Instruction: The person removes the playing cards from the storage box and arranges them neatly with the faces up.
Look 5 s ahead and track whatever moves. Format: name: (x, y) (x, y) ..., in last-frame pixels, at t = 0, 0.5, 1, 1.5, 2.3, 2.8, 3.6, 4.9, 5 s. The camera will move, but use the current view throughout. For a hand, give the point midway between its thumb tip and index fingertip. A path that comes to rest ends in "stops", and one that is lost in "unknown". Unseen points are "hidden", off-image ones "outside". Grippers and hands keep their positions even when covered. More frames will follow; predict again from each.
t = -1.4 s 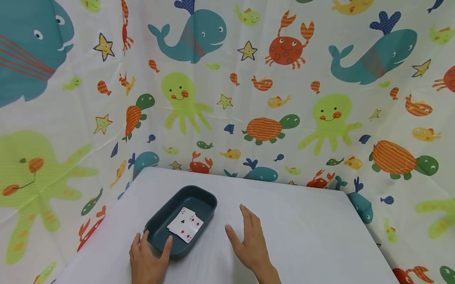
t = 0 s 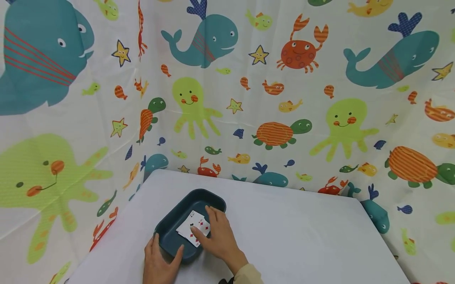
four of diamonds card: (201, 227) (200, 227) (198, 229) hidden hidden (194, 224) (207, 210) (239, 210) (240, 211)
right hand: (195, 218) (188, 222) (188, 230) (189, 233) (188, 234) (188, 223) (198, 210) (230, 210) (231, 211)

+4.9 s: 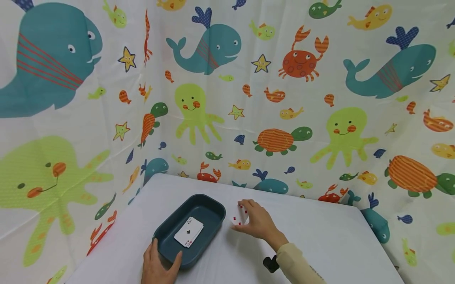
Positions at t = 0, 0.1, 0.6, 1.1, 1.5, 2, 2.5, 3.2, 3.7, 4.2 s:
four of diamonds card: (240, 215) (240, 217) (244, 224) (244, 227) (245, 228) (246, 229) stops
right hand: (231, 216) (232, 217) (237, 225) (237, 229) (237, 230) (238, 231) (241, 229) (237, 220) (228, 220) (214, 222)

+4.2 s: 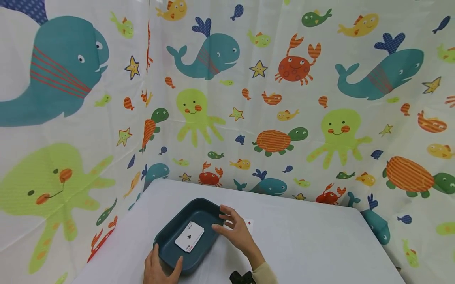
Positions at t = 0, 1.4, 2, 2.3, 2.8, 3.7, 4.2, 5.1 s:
ace of clubs card: (189, 237) (189, 237) (187, 234) (187, 234) (186, 234) (188, 231) (194, 216) (237, 205)
left hand: (164, 256) (163, 253) (163, 253) (163, 253) (163, 252) (164, 254) (163, 252) (166, 242)
right hand: (213, 217) (184, 225) (181, 234) (181, 236) (182, 238) (183, 235) (189, 219) (231, 206)

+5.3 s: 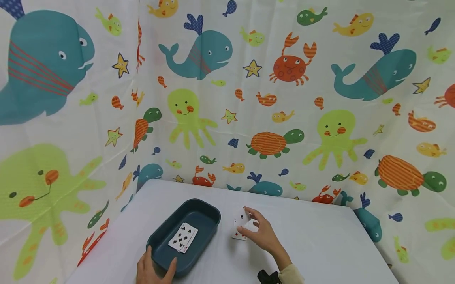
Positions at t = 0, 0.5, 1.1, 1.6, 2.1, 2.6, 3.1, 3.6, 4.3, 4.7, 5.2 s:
ace of clubs card: (242, 219) (252, 226) (257, 231) stops
right hand: (238, 219) (248, 228) (252, 236) (250, 232) (241, 216) (218, 215) (197, 219) (179, 229) (174, 237) (173, 240) (174, 241)

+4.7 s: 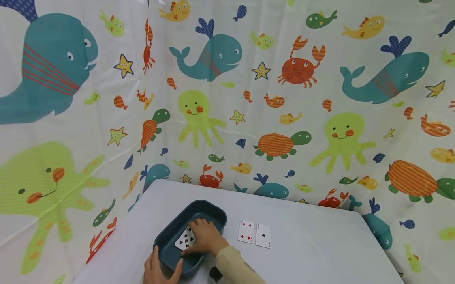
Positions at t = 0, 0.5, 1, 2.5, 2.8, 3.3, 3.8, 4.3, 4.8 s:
eight of spades card: (186, 239) (185, 240) (186, 234) (225, 216) (241, 219) (268, 225) (278, 235) stops
right hand: (180, 240) (181, 241) (181, 236) (221, 218) (238, 219) (264, 226) (274, 237) (278, 242) (276, 241)

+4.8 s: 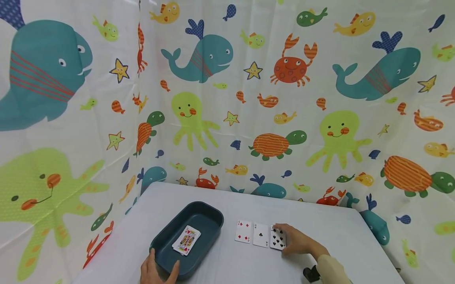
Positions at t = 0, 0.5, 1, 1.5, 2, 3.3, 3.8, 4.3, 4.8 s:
right hand: (274, 242) (273, 240) (266, 227) (259, 225) (239, 225) (182, 233) (176, 233) (178, 237) (180, 238)

